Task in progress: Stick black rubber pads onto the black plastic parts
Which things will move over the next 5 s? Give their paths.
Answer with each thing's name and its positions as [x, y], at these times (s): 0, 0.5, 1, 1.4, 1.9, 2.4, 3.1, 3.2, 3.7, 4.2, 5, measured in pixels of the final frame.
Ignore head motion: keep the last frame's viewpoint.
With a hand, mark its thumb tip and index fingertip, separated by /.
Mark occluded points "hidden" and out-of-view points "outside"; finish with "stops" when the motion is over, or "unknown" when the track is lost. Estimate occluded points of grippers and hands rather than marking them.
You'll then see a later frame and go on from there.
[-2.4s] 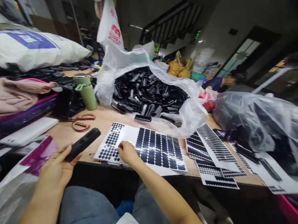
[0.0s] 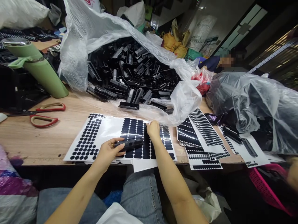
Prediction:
black plastic part: [129, 106] [129, 106] [129, 106] [129, 106] [129, 106] [129, 106] [119, 99] [98, 101] [88, 142] [101, 150] [124, 148]
right hand: [148, 124]/[149, 124] [145, 135]/[145, 137] [141, 142]/[142, 144] [141, 141]/[141, 144] [141, 141]/[143, 143] [140, 145]/[145, 141] [130, 137]/[129, 138] [115, 140]/[113, 141] [98, 144]/[99, 147] [110, 144]/[109, 148] [147, 127]/[149, 125]

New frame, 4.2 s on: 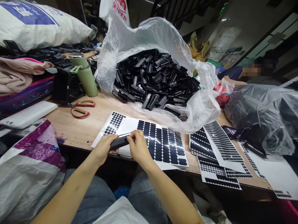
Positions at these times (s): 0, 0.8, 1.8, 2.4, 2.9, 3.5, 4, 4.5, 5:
black plastic part: [120, 142] [138, 145] [140, 150] [138, 151] hidden hidden hidden hidden hidden
black plastic part: hidden hidden hidden hidden hidden [126, 96] [120, 94] [109, 121] [127, 139]
left hand: [119, 135]/[119, 140] [135, 139]/[134, 145] [137, 141]/[135, 148] [136, 143]/[134, 150] unknown
right hand: [130, 137]/[129, 140] [160, 129]/[162, 128] [153, 146]/[156, 149] [153, 147]/[153, 150] [150, 145]/[155, 143] [151, 147]/[152, 147] [143, 141]/[142, 143] [119, 145]/[117, 147] [134, 135]/[133, 138]

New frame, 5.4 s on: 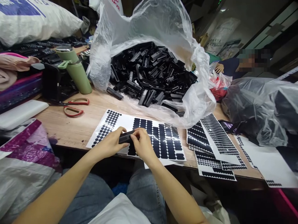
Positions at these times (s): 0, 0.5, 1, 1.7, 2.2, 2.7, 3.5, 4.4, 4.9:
black plastic part: [127, 137] [136, 138] [134, 140] [135, 143] [135, 143] [111, 135] [111, 138] [132, 139] [132, 140]
left hand: [129, 143]/[129, 132] [135, 143]/[134, 133] [137, 145]/[135, 136] [138, 146]/[137, 137] [139, 147]/[138, 138] [109, 133]/[109, 122] [110, 132]/[108, 132] [128, 134]/[127, 133] [130, 135]/[131, 134]
right hand: [136, 132]/[135, 134] [157, 128]/[159, 126] [146, 135]/[145, 137] [139, 142]/[138, 145] [138, 142]/[138, 145] [117, 128]/[121, 129] [121, 135]/[120, 138] [156, 130]/[157, 129] [142, 138]/[141, 142]

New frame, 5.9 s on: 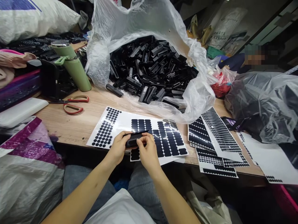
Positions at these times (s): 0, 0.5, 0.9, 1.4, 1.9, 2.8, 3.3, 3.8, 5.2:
black plastic part: [135, 140] [72, 130] hidden hidden hidden hidden hidden hidden hidden
black plastic part: [115, 90] [115, 90] [115, 90] [114, 92] [108, 94] [118, 131] [135, 137] [136, 137] [131, 139]
left hand: [133, 134]/[132, 133] [54, 138]/[55, 130] [55, 113]/[47, 103] [109, 91]/[113, 88] [106, 99]/[104, 92] [122, 136]/[118, 126] [133, 141]/[132, 133] stops
right hand: [140, 139]/[138, 143] [134, 142]/[144, 137] [137, 140]/[142, 137] [133, 130]/[133, 130] [120, 113]/[119, 112] [129, 128]/[128, 132] [158, 131]/[160, 131] [157, 130]/[158, 130] [135, 138]/[134, 141]

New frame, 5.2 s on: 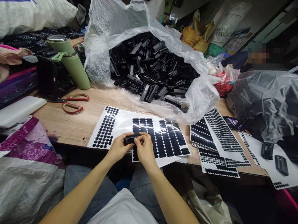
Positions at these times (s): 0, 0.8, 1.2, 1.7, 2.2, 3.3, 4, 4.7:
black plastic part: hidden hidden hidden [135, 125] [130, 118] [127, 135] [140, 137] [139, 139]
black plastic part: hidden hidden hidden [140, 111] [146, 109] stops
right hand: [137, 138]/[136, 141] [147, 99]/[152, 98] [142, 95]/[153, 85] [142, 120]/[143, 106] [118, 144]/[117, 143] [136, 132]/[135, 134] [159, 132]/[160, 131] [160, 131]/[159, 133]

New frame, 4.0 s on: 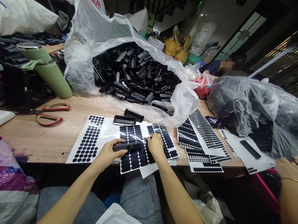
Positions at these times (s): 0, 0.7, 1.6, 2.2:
right hand: [148, 138]/[149, 137] [148, 137]/[148, 140] [141, 144]/[140, 146] [142, 143]/[141, 147]

